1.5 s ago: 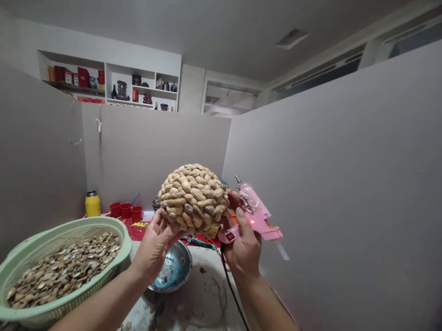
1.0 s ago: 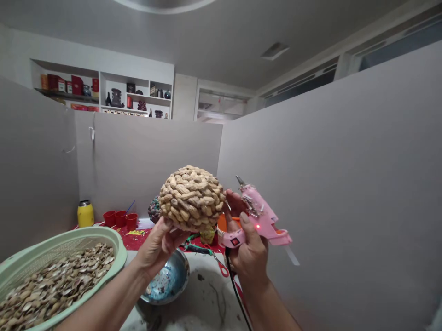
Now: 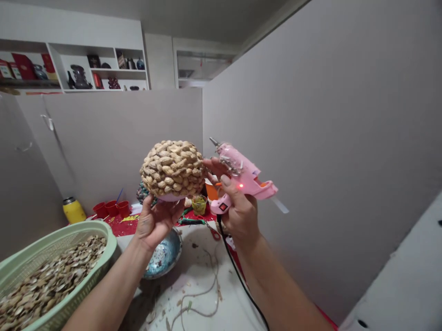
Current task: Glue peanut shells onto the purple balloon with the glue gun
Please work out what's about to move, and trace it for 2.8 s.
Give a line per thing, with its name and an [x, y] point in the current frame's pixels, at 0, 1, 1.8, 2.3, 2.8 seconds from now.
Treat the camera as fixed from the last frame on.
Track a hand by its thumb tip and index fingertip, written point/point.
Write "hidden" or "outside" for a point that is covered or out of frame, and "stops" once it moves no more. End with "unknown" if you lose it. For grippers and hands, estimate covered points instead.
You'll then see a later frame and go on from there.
purple balloon covered in peanut shells: [173, 172] [162, 199] [164, 236] [167, 248] [170, 251]
pink hot glue gun: [240, 172] [203, 185] [187, 217] [190, 219] [188, 222]
left hand: [156, 191]/[171, 188] [143, 218]/[138, 205] [144, 255]/[134, 234] [140, 274]/[128, 248] [152, 267]/[131, 239]
right hand: [220, 178]/[217, 162] [190, 186]/[189, 180] [174, 222]/[174, 221] [177, 223]/[179, 221] [176, 224]/[178, 223]

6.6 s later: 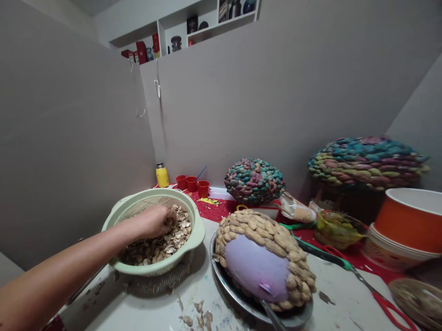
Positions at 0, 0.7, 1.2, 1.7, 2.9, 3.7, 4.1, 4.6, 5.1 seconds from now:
peanut shell half: hidden hidden [183, 217] [254, 265] [247, 263] [248, 265] [248, 266] [247, 264] [244, 259]

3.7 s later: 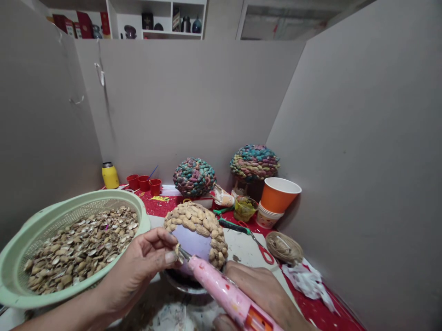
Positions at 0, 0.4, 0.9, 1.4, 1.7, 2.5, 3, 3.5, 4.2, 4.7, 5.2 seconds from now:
peanut shell half: [179, 253] [179, 253] [179, 252] [177, 249] [176, 246] [174, 243] [174, 242] [175, 242] [176, 247] [177, 248] [174, 243]
left hand: [179, 255]/[176, 247] [179, 254]/[176, 246] [176, 251]/[175, 235] [175, 250]/[172, 233] [174, 247]/[170, 231] [171, 244]/[166, 225] [172, 242]/[167, 225] [173, 243]/[168, 225] [176, 250]/[171, 231] [176, 250]/[171, 231] [171, 244]/[165, 225]
right hand: [220, 317]/[228, 307] [213, 303]/[233, 310] [217, 299]/[227, 303] [218, 293]/[222, 299] [215, 297]/[223, 302] [215, 299]/[225, 303] unknown

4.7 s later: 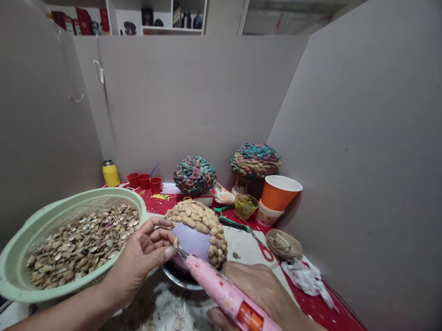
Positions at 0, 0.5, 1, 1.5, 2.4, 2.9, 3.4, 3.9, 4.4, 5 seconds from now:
pink hot glue gun: [224, 293] [222, 293] [266, 241] [244, 263] [244, 271] stops
peanut shell half: [176, 245] [174, 240] [155, 226] [155, 234] hidden hidden hidden hidden hidden hidden
left hand: [175, 247]/[171, 228] [170, 241]/[165, 222] [149, 231]/[143, 209] [159, 231]/[150, 221] [174, 230]/[181, 234] [179, 231]/[191, 238] [185, 234]/[192, 235] [181, 233]/[194, 233] [164, 224]/[173, 215] [175, 222]/[181, 210]
right hand: [209, 301]/[222, 301] [207, 297]/[229, 302] [246, 244]/[255, 252] [253, 273]/[257, 269] [190, 213]/[184, 204] [192, 214]/[185, 204] [193, 215]/[185, 204] [193, 214]/[184, 204] [194, 217]/[185, 206] [202, 218]/[197, 204]

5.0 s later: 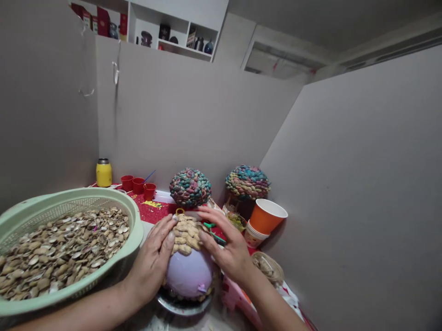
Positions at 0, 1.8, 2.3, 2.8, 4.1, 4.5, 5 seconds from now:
pink hot glue gun: [235, 298] [235, 298] [235, 298] [235, 298] [235, 298] [235, 298] [232, 285]
left hand: [172, 234]/[177, 221] [172, 235]/[179, 222] [172, 234]/[178, 222] [167, 242]/[171, 222] [165, 248]/[169, 227] [165, 241]/[166, 222] [170, 239]/[164, 215]
right hand: [201, 233]/[197, 218] [199, 277]/[189, 275] unknown

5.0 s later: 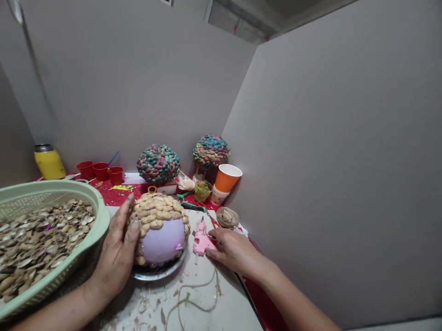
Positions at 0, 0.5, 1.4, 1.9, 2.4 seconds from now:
pink hot glue gun: [202, 241] [205, 242] [221, 214] [205, 207] [206, 209]
left hand: [136, 220]/[130, 199] [136, 222]/[126, 199] [133, 221]/[127, 202] [132, 239]/[127, 210] [132, 241]/[130, 212]
right hand: [210, 250]/[213, 247] [212, 249]/[208, 238] [207, 216]/[199, 209] [191, 207]/[183, 205] [193, 212]/[187, 208]

